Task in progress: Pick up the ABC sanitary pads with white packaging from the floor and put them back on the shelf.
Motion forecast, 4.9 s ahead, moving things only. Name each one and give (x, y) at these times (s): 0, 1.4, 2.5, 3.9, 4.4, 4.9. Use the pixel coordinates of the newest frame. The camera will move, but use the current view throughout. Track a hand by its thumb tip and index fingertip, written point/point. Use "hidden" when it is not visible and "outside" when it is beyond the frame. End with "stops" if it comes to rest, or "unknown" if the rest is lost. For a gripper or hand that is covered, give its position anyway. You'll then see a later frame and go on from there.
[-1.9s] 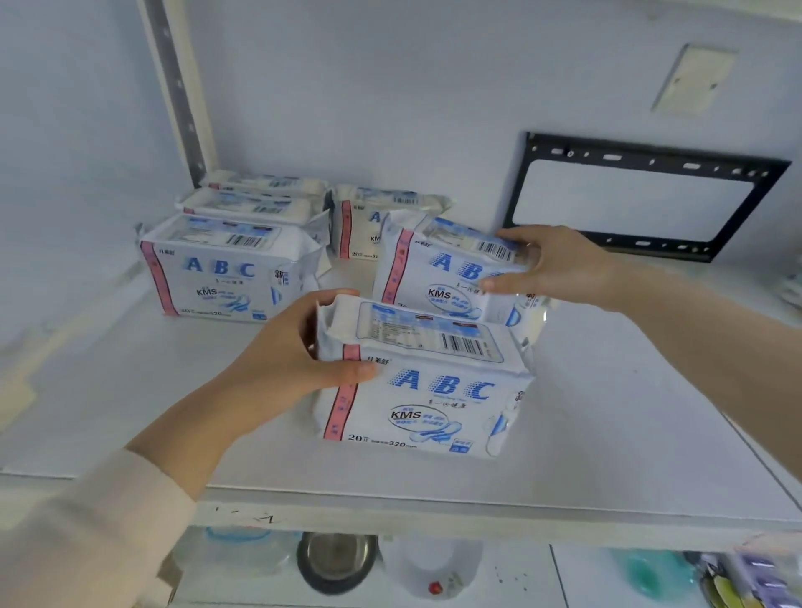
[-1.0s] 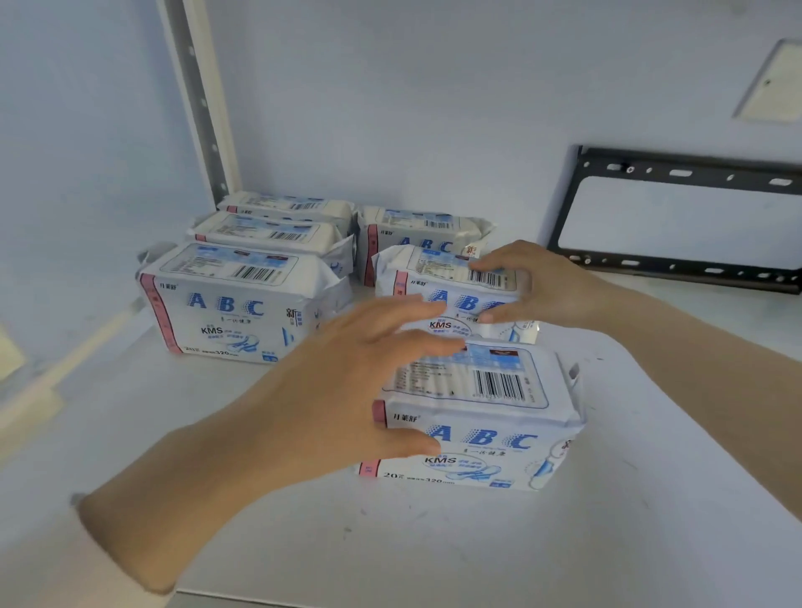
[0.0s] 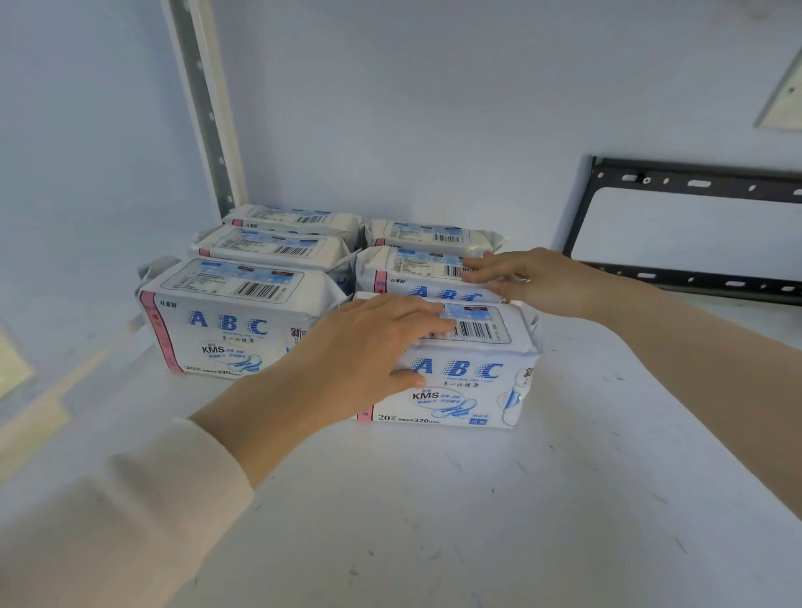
white ABC sanitary pad pack: (445, 364) (442, 351) (451, 320) stops
left hand: (442, 369)/(475, 304) (428, 358)/(447, 279) outside outside outside outside
right hand: (483, 286)/(455, 273) (469, 271)/(464, 248) outside outside outside outside

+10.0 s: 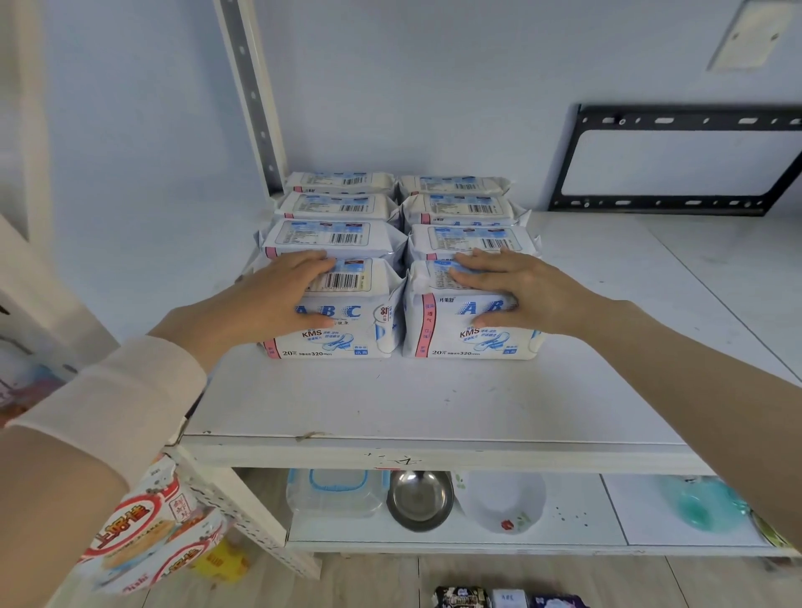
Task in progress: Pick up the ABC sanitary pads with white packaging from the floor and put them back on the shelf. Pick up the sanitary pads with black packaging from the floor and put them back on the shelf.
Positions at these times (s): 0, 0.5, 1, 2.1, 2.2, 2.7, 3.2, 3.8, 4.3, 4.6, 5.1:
left hand: (335, 322)/(334, 253) (397, 316)/(389, 251) (573, 499)/(548, 418) outside outside outside outside outside outside outside outside
right hand: (471, 323)/(453, 261) (483, 322)/(483, 261) (665, 525)/(652, 446) outside outside outside outside outside outside outside outside

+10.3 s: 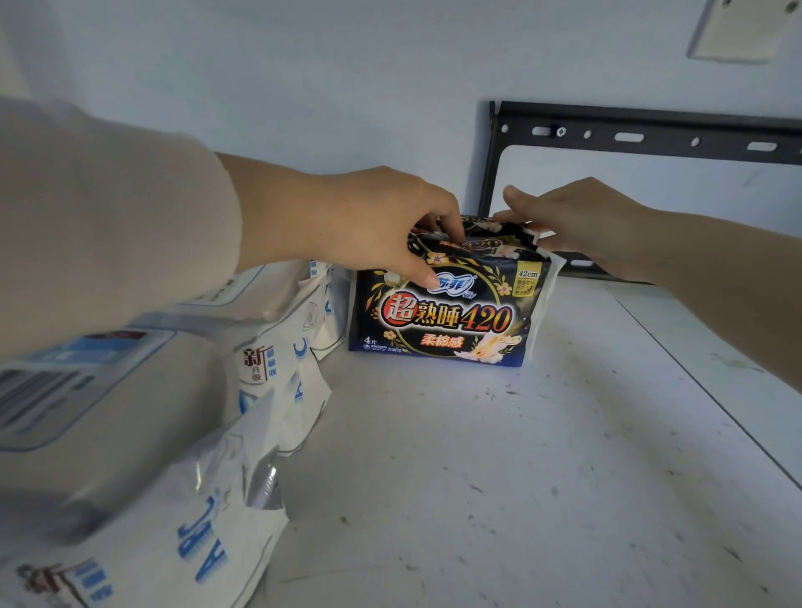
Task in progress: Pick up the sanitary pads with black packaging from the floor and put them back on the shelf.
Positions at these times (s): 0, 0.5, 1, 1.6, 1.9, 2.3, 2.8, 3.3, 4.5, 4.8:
black sanitary pad pack: (486, 229) (481, 226) (458, 221) stops
left hand: (445, 280)/(471, 234) (420, 269)/(451, 240) (425, 262)/(447, 228) (473, 294)/(454, 198) unknown
right hand: (494, 190)/(486, 222) (501, 183)/(484, 206) (515, 173)/(503, 183) (615, 293)/(622, 202) unknown

